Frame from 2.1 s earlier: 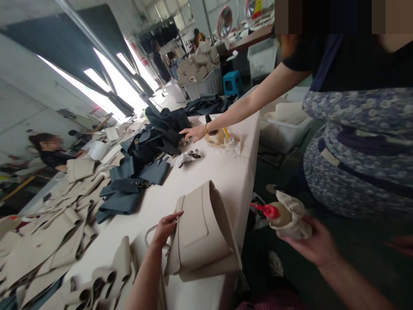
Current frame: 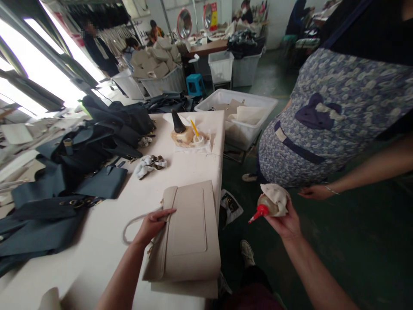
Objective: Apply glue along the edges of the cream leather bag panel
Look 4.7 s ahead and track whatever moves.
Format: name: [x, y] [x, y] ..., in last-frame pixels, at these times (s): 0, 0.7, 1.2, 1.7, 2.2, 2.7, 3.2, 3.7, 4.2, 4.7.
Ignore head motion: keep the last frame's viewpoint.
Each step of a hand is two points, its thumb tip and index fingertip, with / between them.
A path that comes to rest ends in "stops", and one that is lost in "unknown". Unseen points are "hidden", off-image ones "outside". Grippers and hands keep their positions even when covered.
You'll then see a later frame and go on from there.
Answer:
cloth-wrapped glue bottle with red nozzle: [271, 201] [256, 207] [246, 194] [237, 182] [233, 178] [233, 179] [234, 184] [234, 181] [235, 191] [236, 198]
cream leather bag panel with handle: [186, 232] [185, 231] [185, 227] [185, 222] [186, 222] [187, 223] [187, 223] [186, 225] stops
left hand: [163, 225]/[174, 211] [163, 221]/[173, 209] [163, 217]/[173, 205] [165, 211]/[174, 201] [165, 212]/[175, 201] [164, 213]/[175, 202] [164, 215]/[174, 203] [164, 216]/[174, 204] [164, 217]/[174, 205] [164, 220]/[173, 208]
right hand: [290, 199]/[275, 191] [264, 198]/[257, 195] [251, 191]/[247, 187] [235, 183]/[239, 177] [231, 181]/[234, 174] [230, 182]/[234, 174] [231, 189]/[234, 180] [231, 185]/[235, 176] [233, 195]/[235, 186] [234, 203]/[237, 192]

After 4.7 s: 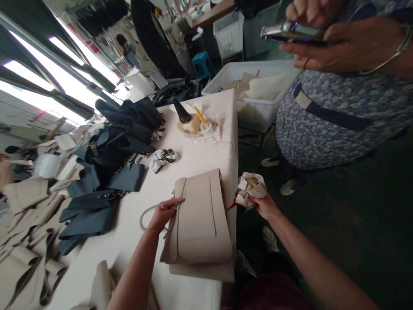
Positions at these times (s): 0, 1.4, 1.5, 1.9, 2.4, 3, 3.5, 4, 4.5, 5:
cloth-wrapped glue bottle with red nozzle: [250, 189] [253, 219] [252, 223] [254, 227] [253, 234] [289, 211] [283, 200] [257, 182] [247, 182] [253, 193]
cream leather bag panel with handle: [197, 219] [198, 217] [198, 217] [198, 218] [199, 222] [195, 202] [192, 209] [193, 209] [195, 209] [196, 212]
left hand: [174, 213]/[183, 200] [175, 214]/[181, 201] [175, 214]/[181, 201] [175, 216]/[180, 198] [177, 220]/[180, 199] [170, 210]/[162, 204] [173, 227]/[163, 230] [174, 226]/[164, 230] stops
right hand: [247, 195]/[250, 183] [250, 228]/[251, 211] [250, 232]/[251, 215] [251, 236]/[253, 218] [251, 243]/[253, 222] [291, 211]/[289, 203] [286, 199]/[280, 191] [256, 183]/[257, 176] [244, 185]/[248, 175] [250, 197]/[253, 183]

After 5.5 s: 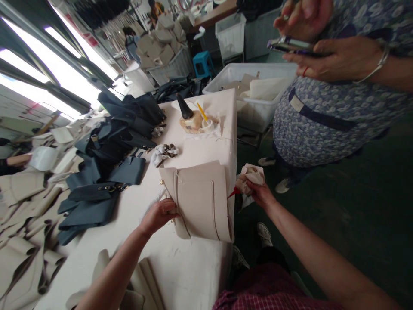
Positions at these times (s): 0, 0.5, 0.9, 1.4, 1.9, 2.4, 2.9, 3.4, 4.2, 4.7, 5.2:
cloth-wrapped glue bottle with red nozzle: [249, 180] [253, 193] [254, 201] [257, 203] [260, 208] [264, 197] [259, 208] [269, 206] [267, 212] [260, 207] [257, 213]
left hand: [181, 213]/[167, 216] [181, 217]/[173, 225] [182, 227]/[181, 234] [183, 230]/[182, 236] [183, 232]/[179, 240] [184, 230]/[180, 238] [183, 228]/[178, 237] [183, 226]/[176, 233] [181, 218]/[169, 222] stops
right hand: [247, 182]/[249, 173] [251, 197]/[254, 186] [252, 204]/[254, 194] [254, 206]/[257, 196] [257, 210]/[257, 201] [262, 197]/[263, 189] [257, 209]/[258, 200] [269, 205]/[266, 198] [267, 214]/[267, 204] [257, 214]/[262, 199] [253, 225]/[255, 205]

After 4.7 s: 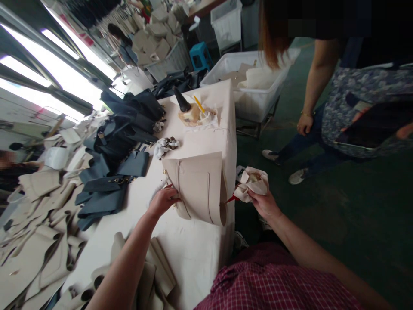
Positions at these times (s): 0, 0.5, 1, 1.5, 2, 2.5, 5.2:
cloth-wrapped glue bottle with red nozzle: [251, 185] [248, 190] [248, 195] [250, 200] [260, 195] [275, 173] [298, 222]
cream leather bag panel with handle: [198, 188] [199, 187] [199, 191] [198, 191] [196, 190] [189, 172] [185, 232]
left hand: [182, 199]/[176, 202] [182, 198]/[174, 201] [183, 201]/[174, 207] [183, 202]/[173, 208] [181, 199]/[173, 207] [173, 187]/[171, 196] [181, 206]/[178, 210]
right hand: [247, 190]/[253, 179] [244, 199]/[247, 184] [244, 203]/[249, 187] [247, 208]/[252, 192] [259, 195]/[258, 187] [279, 169]/[275, 163] [301, 218]/[299, 209]

